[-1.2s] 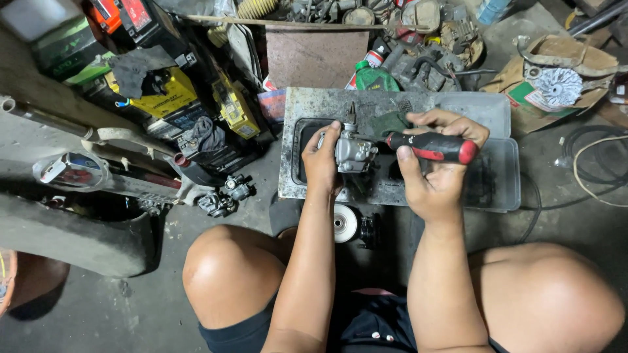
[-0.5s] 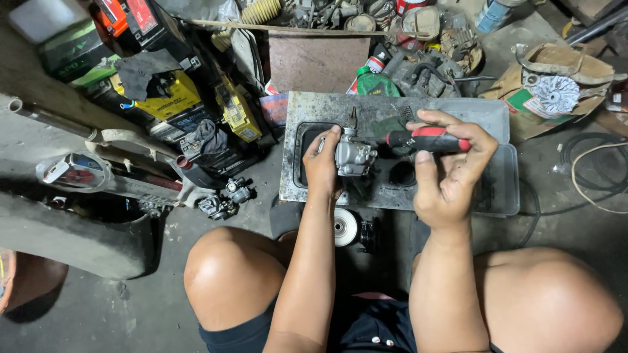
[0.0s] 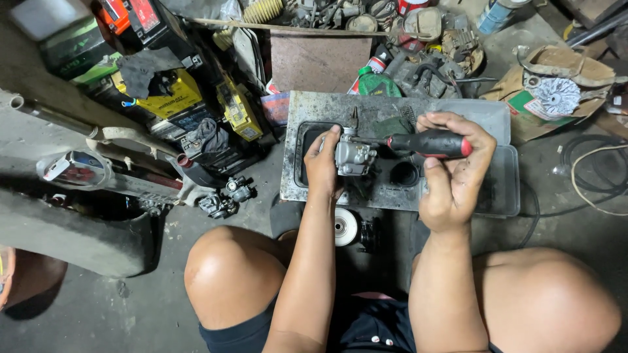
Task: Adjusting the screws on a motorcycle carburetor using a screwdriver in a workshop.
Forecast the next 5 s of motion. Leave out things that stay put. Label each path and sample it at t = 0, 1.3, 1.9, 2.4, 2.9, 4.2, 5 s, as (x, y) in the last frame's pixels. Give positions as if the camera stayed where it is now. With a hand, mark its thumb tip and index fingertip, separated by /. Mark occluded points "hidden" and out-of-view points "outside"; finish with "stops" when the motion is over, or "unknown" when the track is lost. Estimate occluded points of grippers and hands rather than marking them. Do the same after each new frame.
red and black screwdriver: (422, 143) (419, 142) (419, 146) (425, 148) (428, 151) (410, 144) (405, 137)
silver motorcycle carburetor: (353, 156) (358, 158) (359, 158) (362, 158) (366, 159) (357, 158) (349, 155)
left hand: (338, 130)/(334, 134) (344, 130)/(340, 133) (344, 130)/(340, 134) (347, 132)/(345, 135) (355, 132)/(353, 134) (341, 132)/(339, 134) (336, 129)/(335, 133)
right hand: (431, 150)/(452, 121) (431, 149)/(464, 112) (441, 157)/(449, 124) (449, 158)/(442, 128) (439, 165)/(449, 128) (426, 156)/(445, 113) (417, 143)/(446, 98)

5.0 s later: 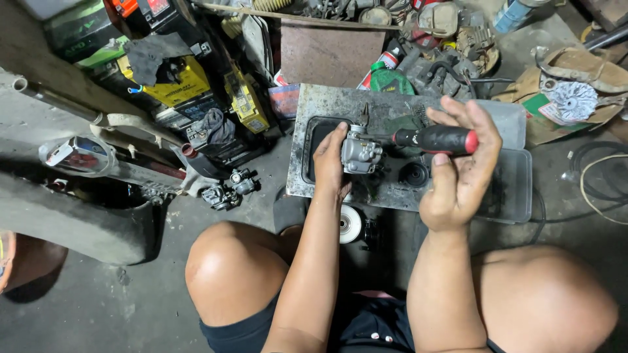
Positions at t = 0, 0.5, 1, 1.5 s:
red and black screwdriver: (429, 139) (419, 143) (427, 143) (442, 152)
right hand: (441, 146)/(476, 101) (434, 151)/(449, 121) (438, 152)/(452, 118) (400, 142)/(401, 133)

